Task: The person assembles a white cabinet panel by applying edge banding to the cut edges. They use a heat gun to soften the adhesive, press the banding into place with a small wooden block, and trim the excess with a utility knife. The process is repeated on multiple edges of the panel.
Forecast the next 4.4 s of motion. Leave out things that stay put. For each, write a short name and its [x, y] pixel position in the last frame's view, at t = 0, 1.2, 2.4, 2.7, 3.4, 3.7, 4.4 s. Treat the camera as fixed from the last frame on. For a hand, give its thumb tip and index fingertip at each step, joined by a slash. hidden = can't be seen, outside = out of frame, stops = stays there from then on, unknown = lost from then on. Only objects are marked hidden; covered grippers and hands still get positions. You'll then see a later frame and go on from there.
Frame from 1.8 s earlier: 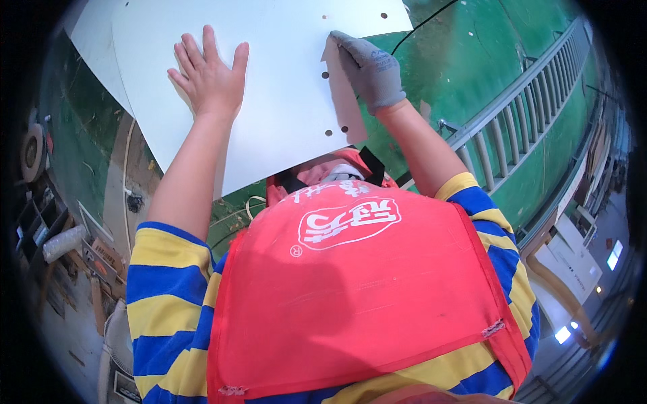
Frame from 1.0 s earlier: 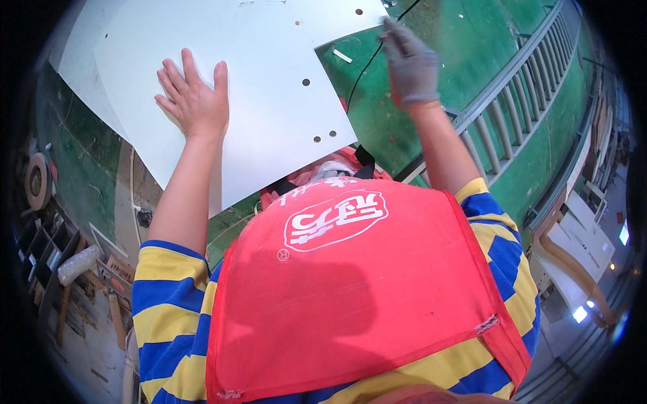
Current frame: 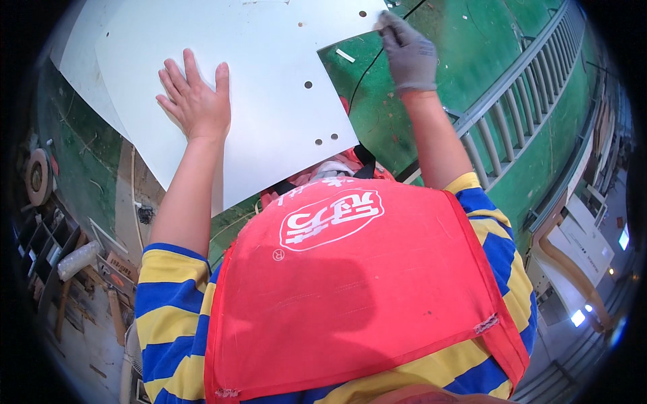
white notched cabinet panel: hidden [244, 77] [238, 73] [256, 68] [255, 61] [223, 67] [208, 45]
red utility knife: [396, 59] [443, 82] [334, 63] [390, 47] [429, 41] [411, 51] outside
right hand: [383, 28]/[385, 14] [447, 40]/[448, 34] [333, 74]/[338, 57] [378, 52]/[383, 44] [423, 46]/[425, 45] [392, 18]/[386, 26] outside

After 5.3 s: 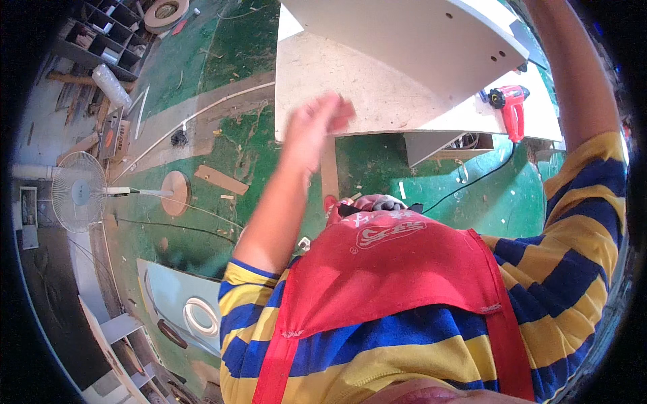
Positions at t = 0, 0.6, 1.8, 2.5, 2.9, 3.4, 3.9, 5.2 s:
white notched cabinet panel: [366, 97] [360, 99] [355, 141] [358, 147] [360, 149] [356, 142] [355, 137] [354, 136]
red utility knife: [455, 155] [430, 170] [410, 214] [416, 213] [418, 215] [411, 215] [423, 184] hidden
red and black heat gun: [511, 102] [511, 102] [511, 102] [511, 102] [511, 102] [511, 102] [511, 102] [532, 164]
left hand: [337, 96]/[346, 100] [329, 165]/[335, 170] [358, 101]/[345, 80] unknown

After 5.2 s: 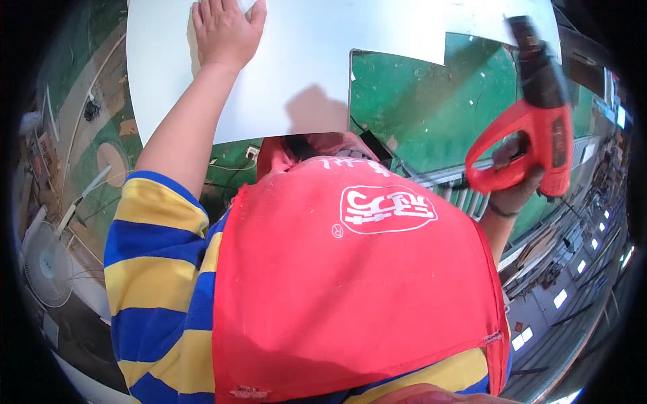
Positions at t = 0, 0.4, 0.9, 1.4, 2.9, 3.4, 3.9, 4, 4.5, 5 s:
white notched cabinet panel: [278, 50] [290, 61] [292, 63] hidden [288, 50] [289, 54] [289, 57] [290, 59] hidden hidden
red and black heat gun: [543, 121] [462, 104] [462, 98] [462, 102] [454, 129] [452, 128] [458, 107] [459, 103] stops
left hand: [257, 11]/outside [273, 7]/outside [270, 6]/outside unknown
right hand: [536, 163]/[513, 126] [485, 131]/[456, 126] [484, 124]/[456, 121] [484, 128]/[459, 125] [478, 154]/[462, 145] [478, 152]/[462, 145] [480, 133]/[458, 127] [481, 130]/[457, 125] stops

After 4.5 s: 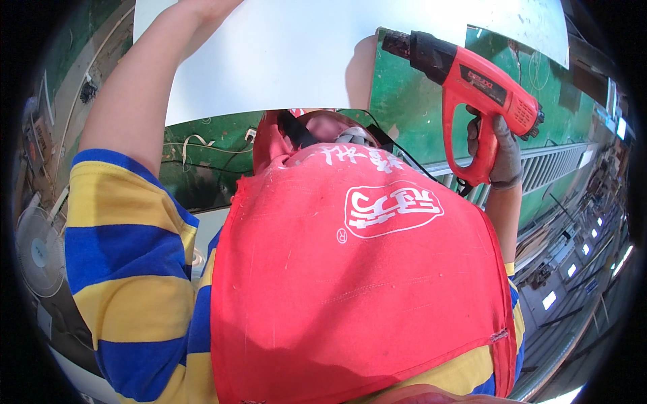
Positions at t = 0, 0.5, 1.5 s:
red and black heat gun: [475, 85] [475, 88] [463, 123]
right hand: [500, 117]/[473, 109] [500, 118]/[472, 111] [490, 153]/[472, 143]

